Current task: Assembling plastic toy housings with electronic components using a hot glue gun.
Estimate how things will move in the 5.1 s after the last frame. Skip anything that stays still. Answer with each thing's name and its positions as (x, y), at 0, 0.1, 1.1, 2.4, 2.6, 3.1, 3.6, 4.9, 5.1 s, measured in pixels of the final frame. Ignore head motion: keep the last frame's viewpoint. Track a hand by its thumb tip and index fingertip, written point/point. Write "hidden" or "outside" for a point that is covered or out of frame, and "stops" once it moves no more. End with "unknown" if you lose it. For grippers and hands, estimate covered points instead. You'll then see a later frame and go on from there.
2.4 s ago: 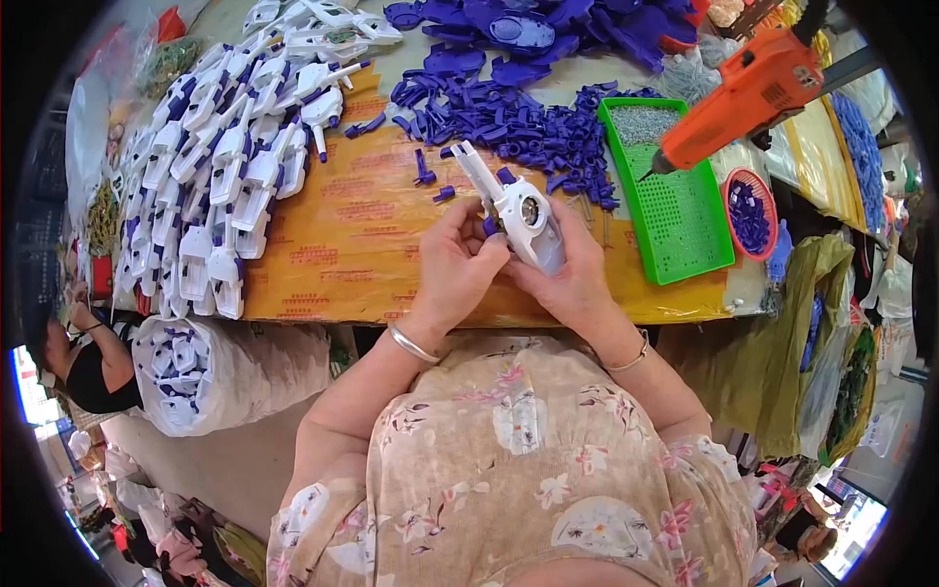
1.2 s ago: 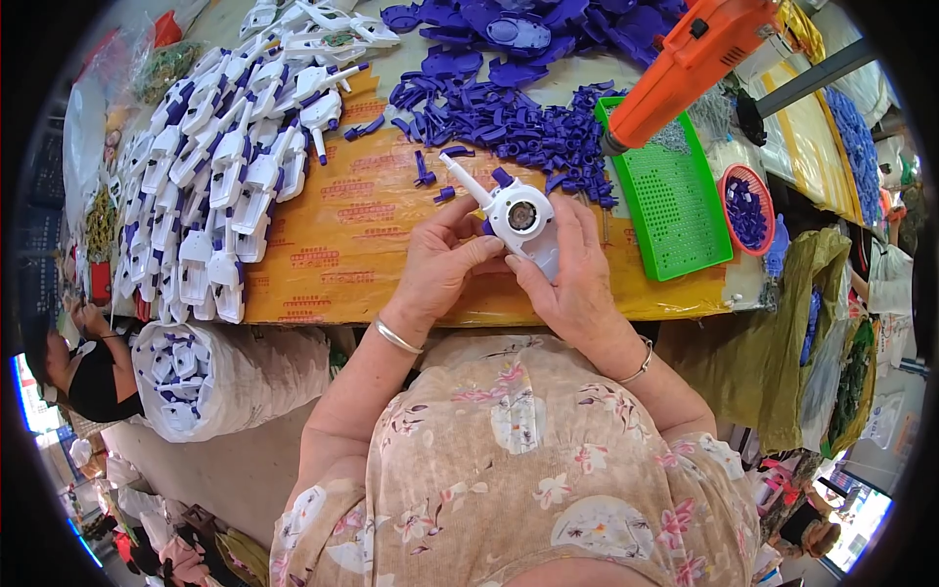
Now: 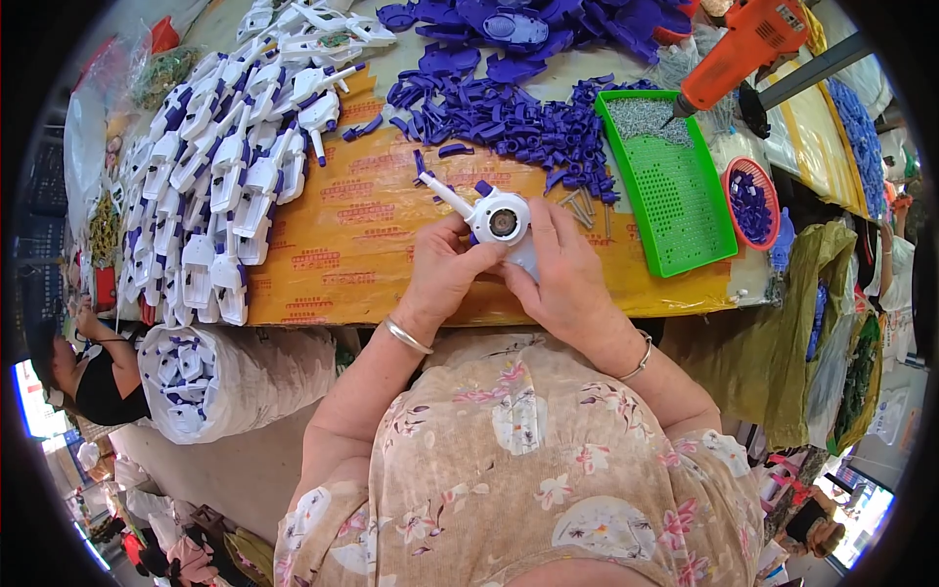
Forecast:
white toy walkie-talkie with purple buttons: (506, 230) (504, 230) (487, 229) (455, 222) (447, 225) (450, 237) (475, 219) (494, 189) (496, 187)
left hand: (503, 245)/(502, 219) (501, 242)/(500, 219) (467, 251)/(458, 220) (436, 242)/(435, 193) (426, 247)/(420, 197) (443, 269)/(418, 217) (451, 199)/(472, 204) (511, 250)/(501, 233) (504, 252)/(496, 227)
right hand: (513, 266)/(539, 199) (512, 264)/(536, 197) (538, 253)/(535, 245) (503, 264)/(505, 235) (500, 263)/(497, 235) (510, 262)/(503, 229) (524, 222)/(516, 250) (525, 232)/(509, 239) (519, 237)/(506, 240)

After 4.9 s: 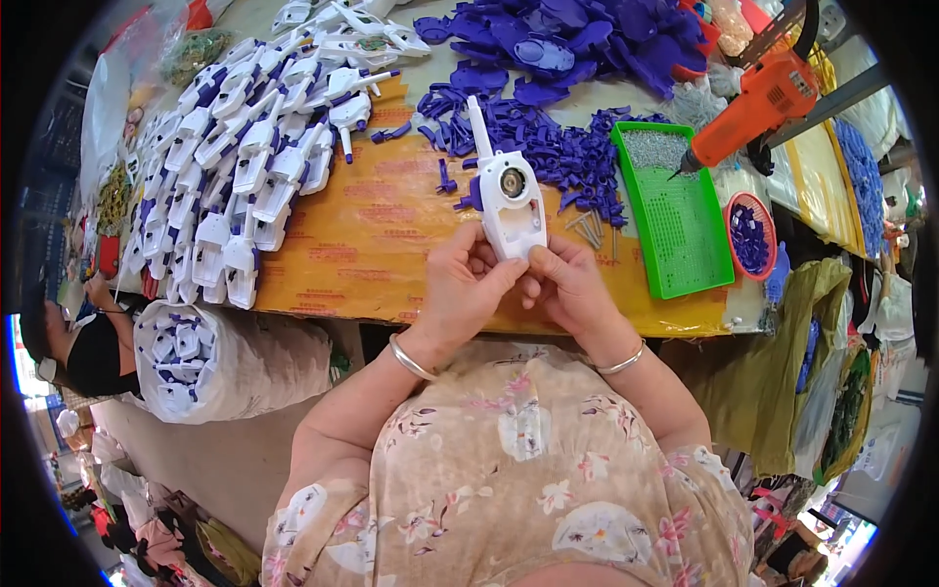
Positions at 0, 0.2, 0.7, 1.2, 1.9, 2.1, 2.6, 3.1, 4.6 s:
white toy walkie-talkie with purple buttons: (512, 203) (515, 201) (496, 232) (493, 255) (517, 249) (520, 247) (511, 254) (537, 261) (544, 291)
left hand: (523, 262)/(515, 245) (516, 263)/(511, 238) (476, 223)/(483, 196) (496, 239)/(500, 210) (495, 283)/(490, 282) (498, 286)/(504, 275) (489, 290)/(491, 251) (527, 243)/(526, 236) (551, 212)/(550, 219)
right hand: (537, 246)/(522, 252) (531, 250)/(519, 252) (520, 274)/(522, 262) (512, 263)/(513, 236) (538, 248)/(529, 221) (539, 253)/(532, 229) (528, 268)/(539, 239) (539, 285)/(547, 259) (742, 226)/(736, 210)

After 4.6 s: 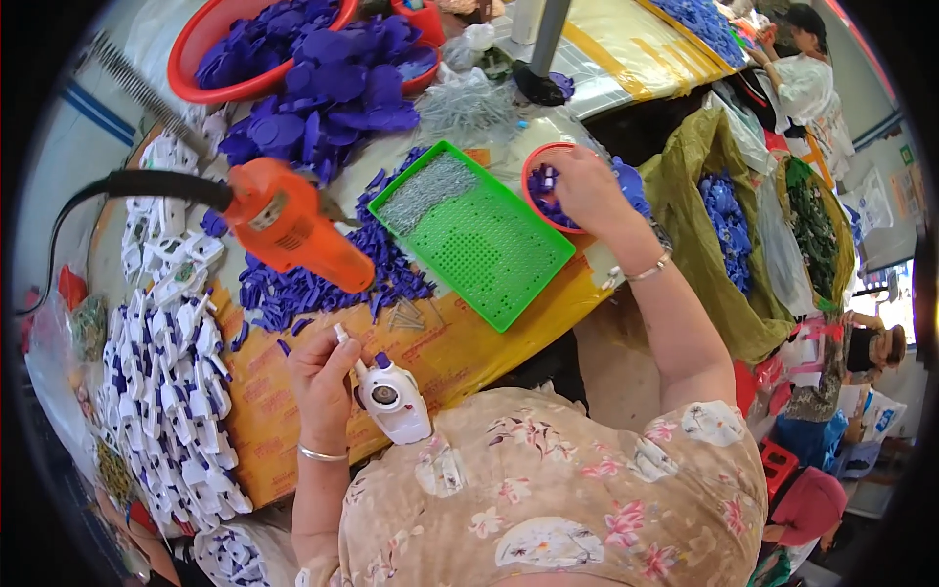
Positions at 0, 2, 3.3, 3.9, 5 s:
white toy walkie-talkie with purple buttons: (392, 402) (330, 355) (344, 356) (342, 351) (320, 363)
purple oval faceplate: hidden hidden (343, 339) (348, 346) (321, 370)
left hand: (353, 341)/(360, 344) (285, 349)/(300, 326) (314, 356)/(301, 315) (306, 361)/(299, 323) (322, 394)/(302, 347)
right hand: (564, 177)/(549, 166) (343, 367)/(340, 356) (356, 364)/(341, 331) (352, 374)/(323, 324) (345, 387)/(326, 358)

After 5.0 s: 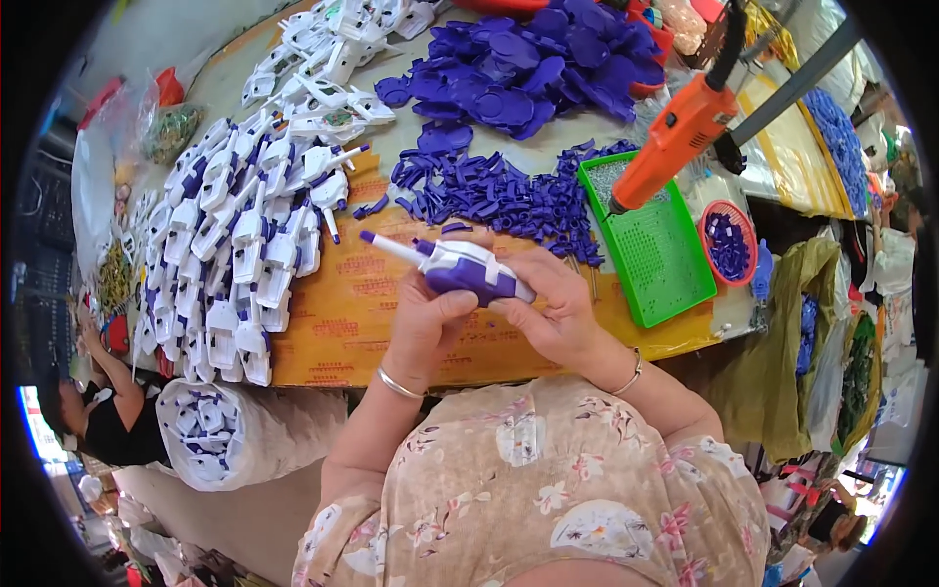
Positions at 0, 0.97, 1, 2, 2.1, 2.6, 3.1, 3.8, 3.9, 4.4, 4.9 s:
white toy walkie-talkie with purple buttons: (469, 271) (506, 256) (505, 258) (192, 171) (195, 176) (195, 176) (195, 176) hidden hidden hidden hidden
purple oval faceplate: (467, 279) (511, 253) (511, 255) (192, 174) (194, 177) (194, 177) (194, 177) hidden hidden hidden hidden
small purple antenna cap: (367, 236) (531, 143) (526, 146) hidden hidden hidden hidden hidden hidden hidden hidden
open white toy housing with wired circuit board and speaker: (336, 117) (336, 117) (336, 117) (336, 117) (336, 117) (336, 117) (356, 100) (450, 226) (468, 255) (504, 278) (481, 252)
left hand: (476, 300)/(470, 246) (514, 309)/(494, 259) (516, 312)/(502, 274) (187, 199)/(177, 179) (166, 206)/(159, 184) (279, 136)/(284, 113) (363, 121)/(371, 110) (413, 231)/(436, 204) (440, 267)/(461, 241) (466, 261)/(500, 258) (493, 260)/(494, 222)
right hand: (498, 305)/(500, 268) (523, 271)/(512, 244) (526, 268)/(514, 243) (514, 274)/(508, 265) (510, 283)/(508, 275) (500, 288)/(500, 279) (495, 295)/(495, 283) (522, 273)/(514, 224) (519, 267)/(513, 230) (545, 272)/(547, 250) (503, 244)/(480, 204)

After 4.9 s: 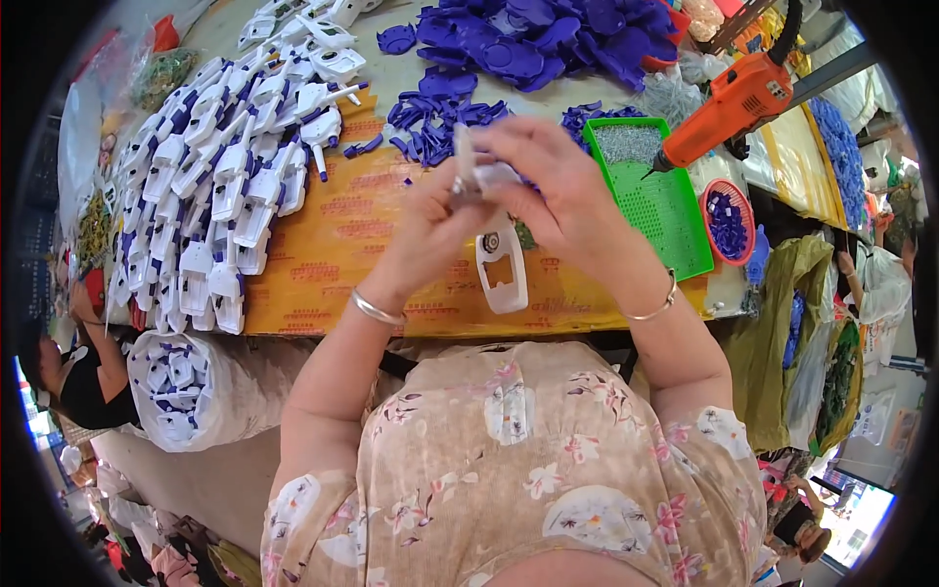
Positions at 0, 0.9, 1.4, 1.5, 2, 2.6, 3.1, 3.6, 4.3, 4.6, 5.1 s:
open white toy housing with wired circuit board and speaker: (481, 191) (436, 216) (461, 197) (457, 201) (469, 239) (499, 261) (502, 263) (491, 260) (485, 257) (482, 261) (479, 253)
left hand: (490, 205)/(494, 166) (441, 211)/(442, 184) (464, 201)/(463, 177) (464, 198)/(466, 178) (472, 219)/(482, 199) (488, 265)/(508, 232) (483, 255)/(510, 228) (480, 245)/(507, 231) (473, 240)/(496, 226) (469, 243)/(494, 224) (458, 239)/(485, 212)
right hand: (504, 185)/(485, 139) (534, 233)/(531, 220) (531, 225)/(517, 214) (530, 224)/(515, 213) (524, 216)/(519, 207) (516, 230)/(517, 215) (521, 230)/(526, 223) (515, 232)/(518, 222) (511, 229)/(522, 226) (519, 227)/(513, 219) (551, 244)/(554, 232)

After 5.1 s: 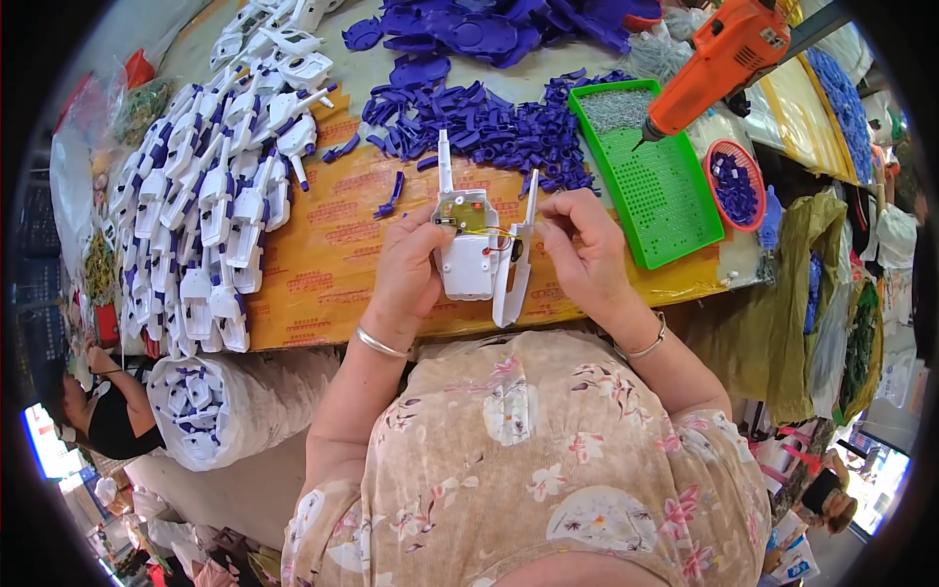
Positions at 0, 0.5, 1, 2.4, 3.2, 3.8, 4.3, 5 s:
orange electric screwdriver: (720, 65) (720, 65) (646, 44) (758, 119) (750, 120) (753, 134) (575, 124) (565, 131)
left hand: (447, 232)/(473, 201) (451, 228)/(469, 193) (456, 228)/(476, 201) (441, 236)/(457, 208) (446, 235)/(461, 208) (464, 229)/(479, 204) stops
right hand: (545, 228)/(547, 214) (526, 239)/(523, 222) (668, 85)/(646, 44) (705, 109)/(711, 110) (700, 108)/(704, 114) (690, 154)/(674, 136) (477, 196)/(513, 149) (475, 199)/(502, 147)

